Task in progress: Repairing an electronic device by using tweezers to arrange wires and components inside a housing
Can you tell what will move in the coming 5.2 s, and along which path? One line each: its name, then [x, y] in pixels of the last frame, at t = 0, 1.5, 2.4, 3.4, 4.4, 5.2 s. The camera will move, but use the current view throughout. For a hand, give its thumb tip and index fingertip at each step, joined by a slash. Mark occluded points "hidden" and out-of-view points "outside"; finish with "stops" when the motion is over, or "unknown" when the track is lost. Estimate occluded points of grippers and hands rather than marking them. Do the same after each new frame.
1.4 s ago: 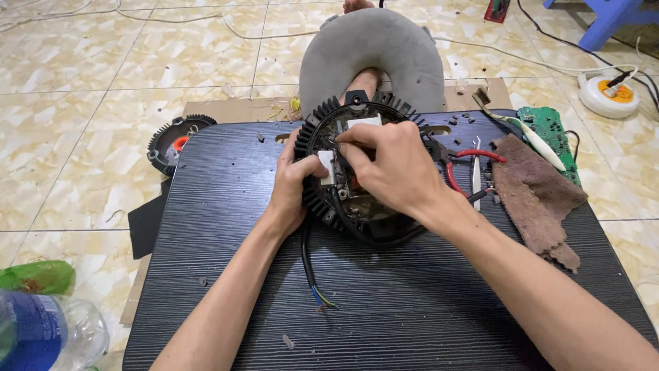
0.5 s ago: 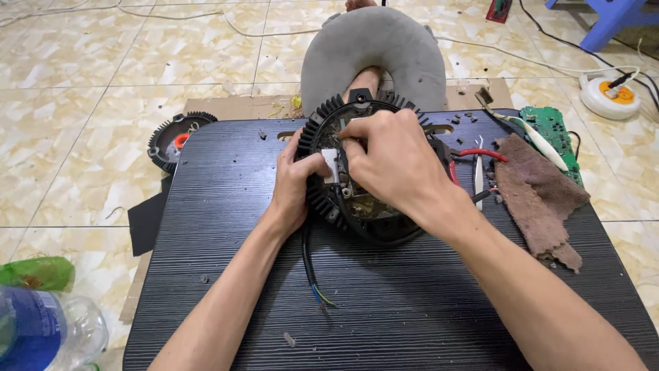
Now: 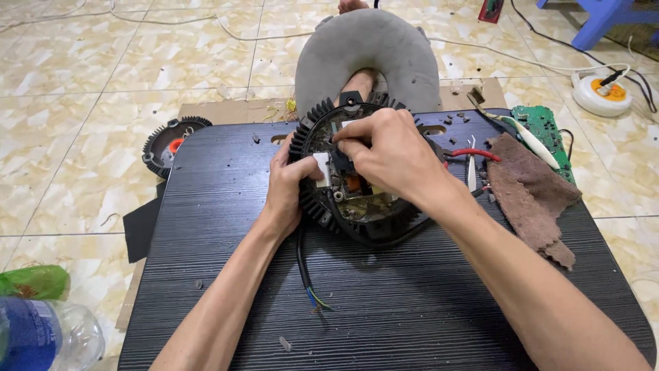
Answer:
round black finned device housing with cables: [362, 170] [365, 170] [366, 170] [368, 191] stops
curved metal tweezers: hidden [371, 125] [378, 131] [401, 133] hidden hidden
left hand: [327, 179]/[322, 155] [325, 177]/[323, 147] [324, 179]/[322, 153] [317, 175]/[320, 162] [321, 172]/[319, 163] [333, 183]/[334, 171]
right hand: [349, 147]/[332, 139] [353, 133]/[340, 125] [366, 137]/[344, 132] [387, 147]/[363, 139] [374, 148]/[350, 141] [373, 158]/[346, 156]

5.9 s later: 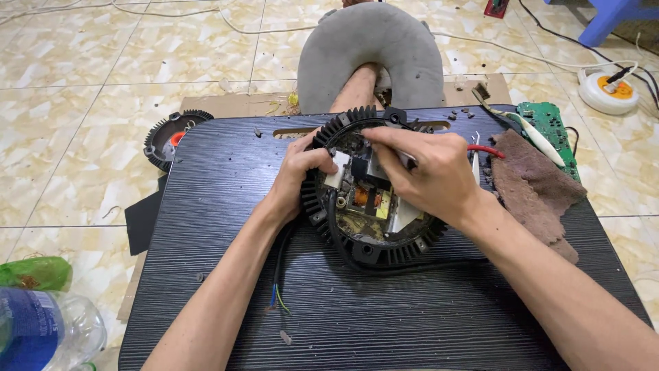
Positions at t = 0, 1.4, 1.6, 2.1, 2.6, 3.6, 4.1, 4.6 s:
curved metal tweezers: [399, 154] [400, 132] [404, 135] [410, 146] [427, 122] [423, 120] [415, 128] [424, 116]
left hand: [335, 175]/[337, 162] [332, 168]/[346, 133] [337, 166]/[347, 130] [350, 149]/[347, 121] [341, 155]/[343, 116] [325, 162]/[345, 126] [322, 164]/[340, 126] [322, 163]/[340, 125]
right hand: [382, 143]/[367, 140] [387, 140]/[370, 137] [387, 138]/[373, 132] [393, 140]/[384, 132] [405, 128]/[403, 115] [408, 128]/[398, 121] [398, 140]/[386, 130] [412, 129]/[399, 122]

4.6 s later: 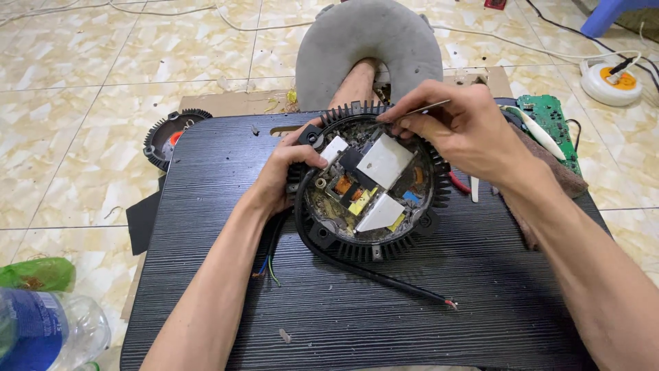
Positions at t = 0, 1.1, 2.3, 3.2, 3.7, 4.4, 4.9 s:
right hand: [404, 124]/[391, 118] [390, 151]/[366, 149] [398, 128]/[386, 117] [396, 146]/[375, 140] [396, 162]/[370, 156] [394, 130]/[390, 118] [397, 127]/[388, 120]

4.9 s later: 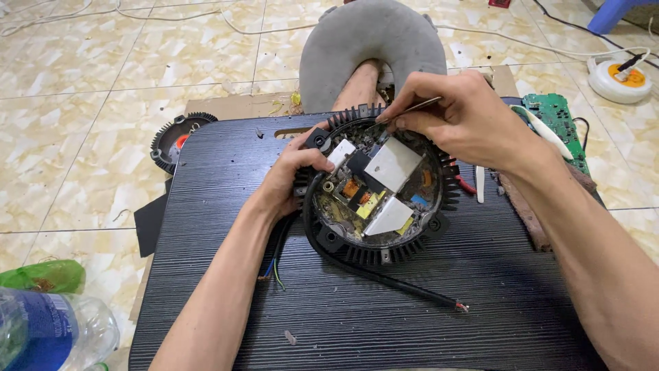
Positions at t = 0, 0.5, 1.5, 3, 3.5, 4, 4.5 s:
curved metal tweezers: [410, 110] [402, 112] [355, 136] [431, 128] [432, 125] [433, 108] [431, 126]
left hand: [324, 165]/[341, 127] [325, 166]/[342, 127] [321, 163]/[342, 129] [319, 164]/[332, 118] [328, 164]/[330, 118] [326, 164]/[328, 120] [331, 166]/[336, 120]
right hand: [400, 127]/[390, 121] [394, 128]/[380, 120] [382, 148]/[365, 148] [413, 125]/[414, 121] [417, 117]/[419, 118] [422, 111]/[421, 103] [411, 122]/[425, 132]

